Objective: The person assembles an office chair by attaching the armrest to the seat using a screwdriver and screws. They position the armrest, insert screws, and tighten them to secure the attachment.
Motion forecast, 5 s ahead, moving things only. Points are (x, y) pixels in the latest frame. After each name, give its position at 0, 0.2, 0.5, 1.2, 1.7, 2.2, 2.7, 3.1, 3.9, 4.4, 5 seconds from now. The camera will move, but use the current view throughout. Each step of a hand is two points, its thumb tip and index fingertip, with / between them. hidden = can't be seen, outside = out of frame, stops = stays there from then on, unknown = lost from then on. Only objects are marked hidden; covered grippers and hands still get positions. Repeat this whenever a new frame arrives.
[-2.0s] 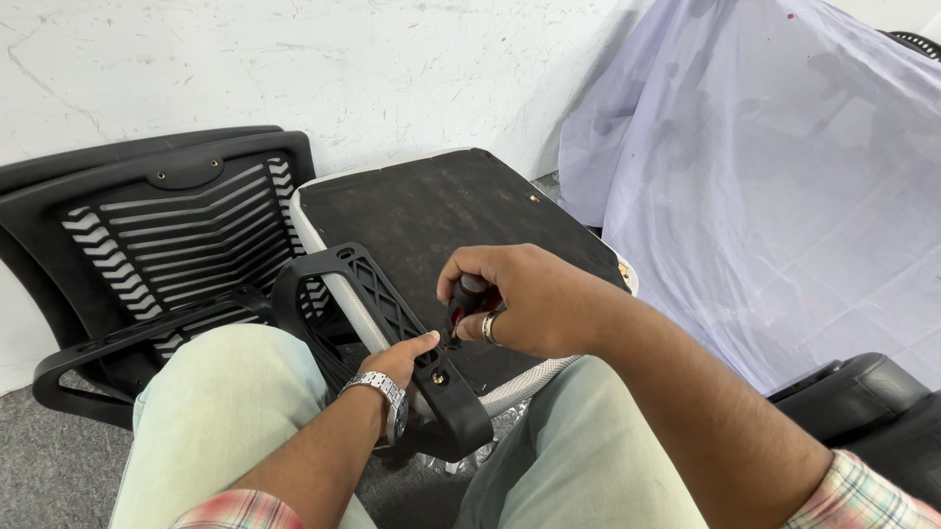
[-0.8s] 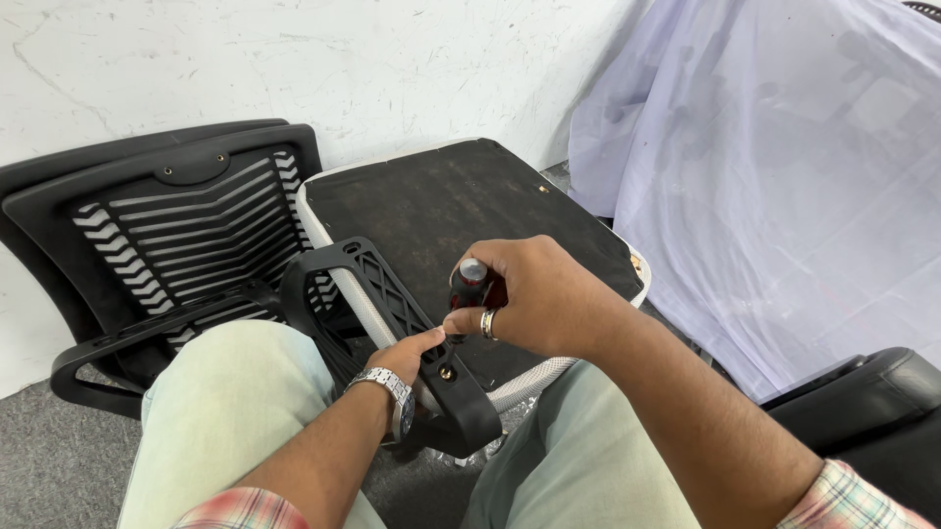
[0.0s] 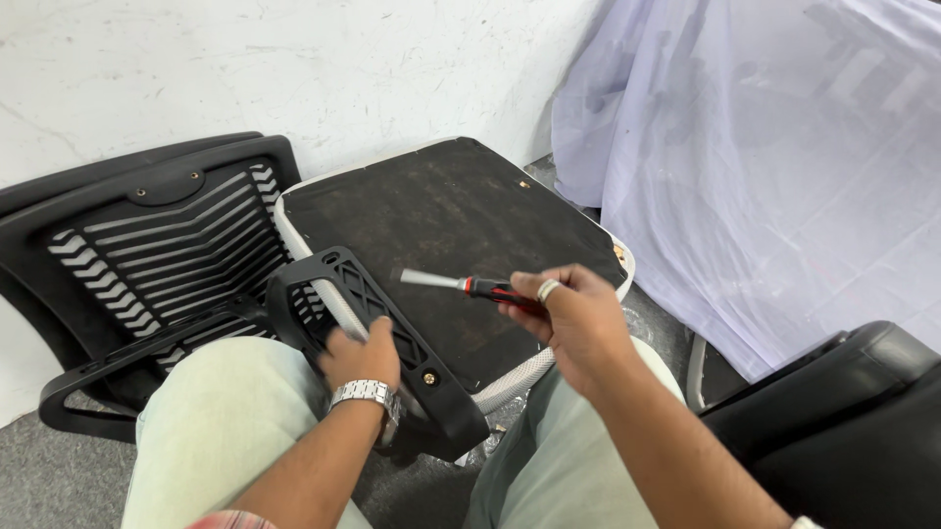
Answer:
red and black screwdriver: (482, 288) (508, 292) (527, 315) (711, 418) (705, 493) (714, 501) (728, 486) (736, 432) (521, 303) (303, 260) (306, 278)
brass screw: hidden hidden hidden hidden hidden hidden hidden hidden (551, 320) (411, 288) (376, 262)
black plastic armrest: (376, 316) (366, 318) (366, 318) (366, 318) (366, 318) (366, 318) (366, 318) (366, 318) (366, 318) (384, 340) (395, 354)
chair seat with black underside: (453, 257) (453, 257) (453, 257) (453, 257) (453, 257) (453, 257) (453, 257) (453, 257) (453, 257) (466, 278) (470, 276)
left hand: (386, 316)/(343, 329) (437, 290)/(427, 282) (544, 305)/(550, 322) (752, 421)/(755, 440) (722, 519)/(717, 520) outside (766, 526)/(746, 525) (774, 453)/(770, 467) (546, 303)/(547, 326) (331, 265)/(333, 270) (323, 299)/(311, 275)
right hand: (520, 273)/(533, 280) (541, 305)/(532, 308) (568, 338)/(549, 336) (772, 460)/(741, 457) outside outside outside (789, 470)/(770, 460) (565, 320)/(556, 313) (417, 276)/(416, 269) (383, 255)/(384, 251)

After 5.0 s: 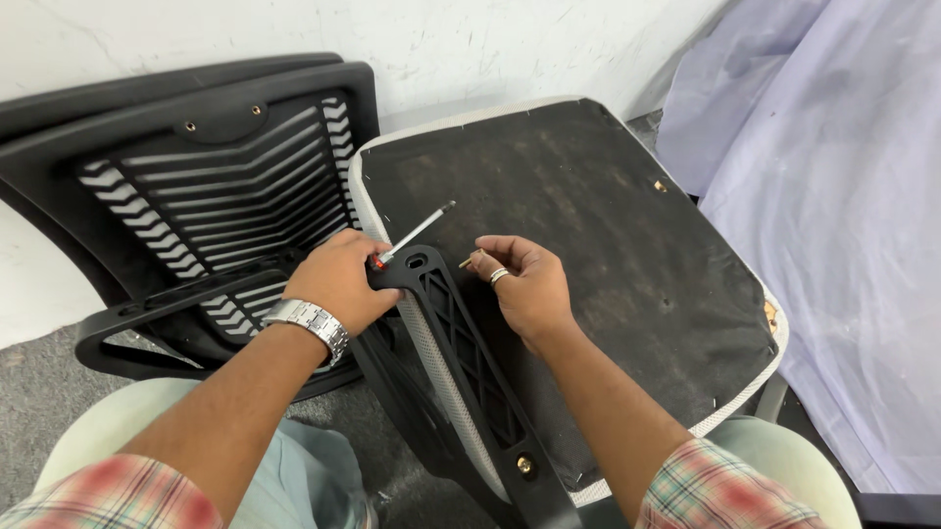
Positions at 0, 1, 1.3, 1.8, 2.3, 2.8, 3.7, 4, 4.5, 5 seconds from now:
red and black screwdriver: (376, 262) (407, 295) (409, 272) (413, 273) (414, 271) (412, 267) stops
brass screw: (468, 262) (497, 289) (498, 285) (495, 284) (490, 284) (467, 272) (446, 283) hidden hidden hidden
black plastic armrest: (463, 364) (509, 391) (506, 383) stops
left hand: (394, 293)/(382, 256) (421, 341)/(410, 296) (419, 324)/(409, 277) (423, 326)/(410, 283) (426, 321)/(409, 279) (423, 318)/(412, 277) (423, 320)/(406, 290) stops
right hand: (478, 256)/(478, 247) (507, 287)/(502, 275) (508, 283)/(504, 271) (504, 282)/(501, 269) (501, 279)/(501, 271) (473, 270)/(478, 263) (455, 289)/(452, 278) (445, 288)/(457, 285) stops

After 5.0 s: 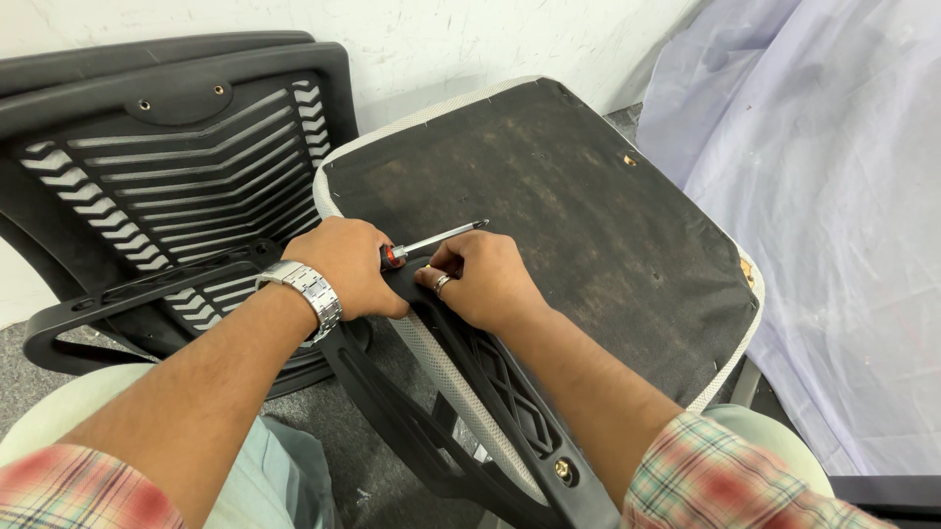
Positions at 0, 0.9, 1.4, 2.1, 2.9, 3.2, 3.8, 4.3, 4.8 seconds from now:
red and black screwdriver: (391, 256) (394, 255) (392, 255) (392, 256) (390, 254) (391, 255) (391, 245) (381, 203) (442, 182)
left hand: (401, 312)/(382, 279) (400, 311)/(379, 281) (399, 310)/(382, 277) (399, 309)/(378, 284) (398, 310)/(381, 276) (397, 312)/(377, 278) (408, 303)/(383, 272) (397, 161)/(421, 198) (384, 175)/(389, 197)
right hand: (423, 279)/(438, 275) (424, 288)/(437, 265) (420, 288)/(447, 273) (422, 283)/(427, 265) (416, 280)/(433, 275) (418, 273)/(426, 269) (457, 235)/(456, 232) (430, 234)/(426, 227) (491, 193)/(501, 165)

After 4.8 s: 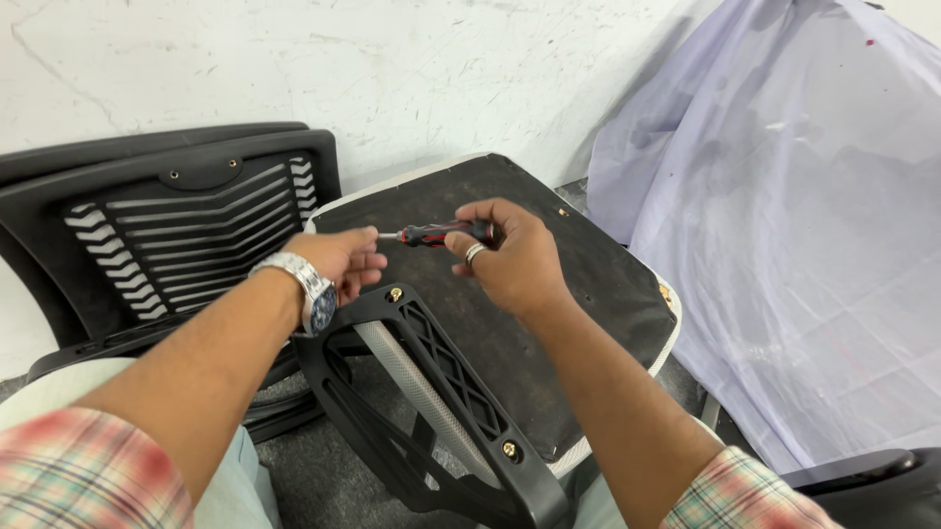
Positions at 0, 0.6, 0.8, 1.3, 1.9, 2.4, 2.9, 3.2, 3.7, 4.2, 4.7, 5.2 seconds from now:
red and black screwdriver: (416, 235) (428, 231) (418, 237) (401, 241) (399, 248) (395, 239) (386, 247) (385, 248) (390, 251) (377, 248) (390, 251) (385, 250)
left hand: (370, 232)/(374, 250) (397, 309)/(391, 297) (399, 309)/(390, 299) (398, 310)/(388, 306) (392, 308)/(388, 309) (407, 302)/(389, 309) (398, 298)/(385, 309) (398, 300)/(386, 309) (403, 293)/(389, 295) (402, 289)/(393, 296) (403, 292)/(388, 300) (400, 288)/(387, 302)
right hand: (452, 239)/(460, 220) (430, 210)/(441, 160) (417, 218)/(424, 166) (392, 230)/(386, 180) (380, 228)/(383, 180) (365, 216)/(384, 194) (367, 216)/(368, 184) (367, 219)/(350, 178) (352, 216)/(402, 209) (366, 210)/(361, 179) (365, 209)/(404, 211) (367, 197)/(367, 178)

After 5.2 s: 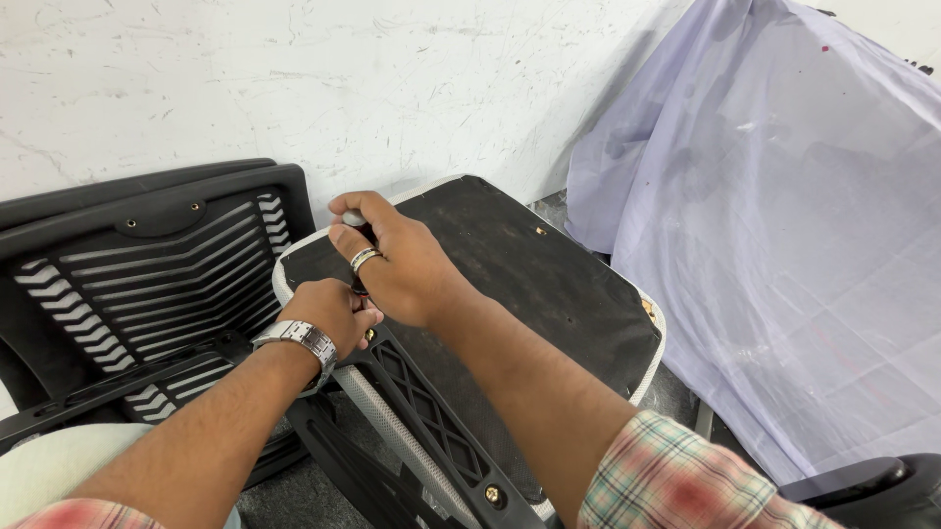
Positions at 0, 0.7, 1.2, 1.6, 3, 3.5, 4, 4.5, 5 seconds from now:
right hand: (332, 226)/(334, 205) (324, 240)/(366, 238) (338, 233)/(344, 213) (327, 237)/(353, 214) (328, 261)/(364, 239) (334, 259)/(327, 220) (331, 253)/(340, 216) (338, 244)/(359, 207) (351, 246)/(346, 206)

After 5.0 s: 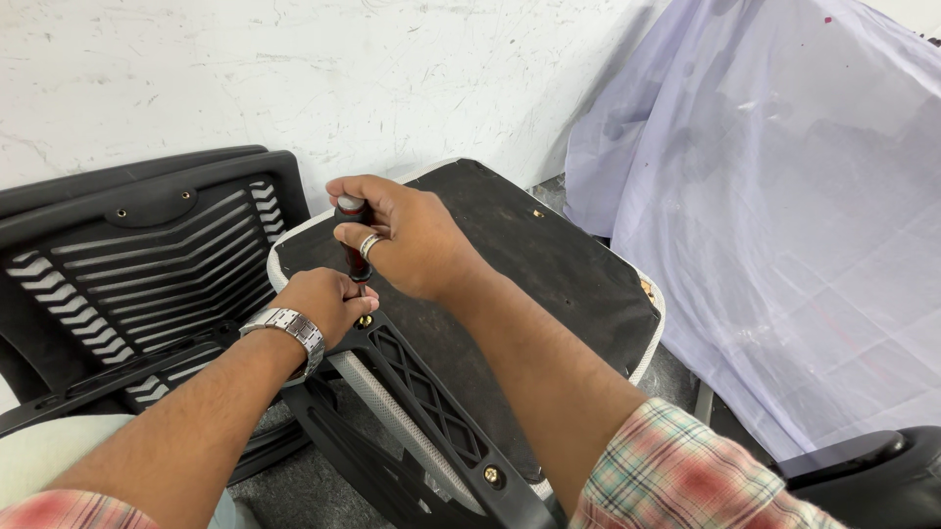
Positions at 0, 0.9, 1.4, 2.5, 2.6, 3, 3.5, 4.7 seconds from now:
left hand: (376, 302)/(361, 311) (375, 303)/(365, 316) (375, 303)/(367, 315) (374, 306)/(372, 313) (375, 306)/(373, 312) (369, 305)/(371, 311) (376, 313)/(362, 325) (365, 319)/(350, 325)
right hand: (342, 232)/(336, 191) (331, 226)/(333, 182) (327, 228)/(325, 193) (321, 230)/(351, 215) (318, 230)/(353, 217) (333, 229)/(335, 198) (319, 241)/(340, 221) (325, 241)/(342, 212)

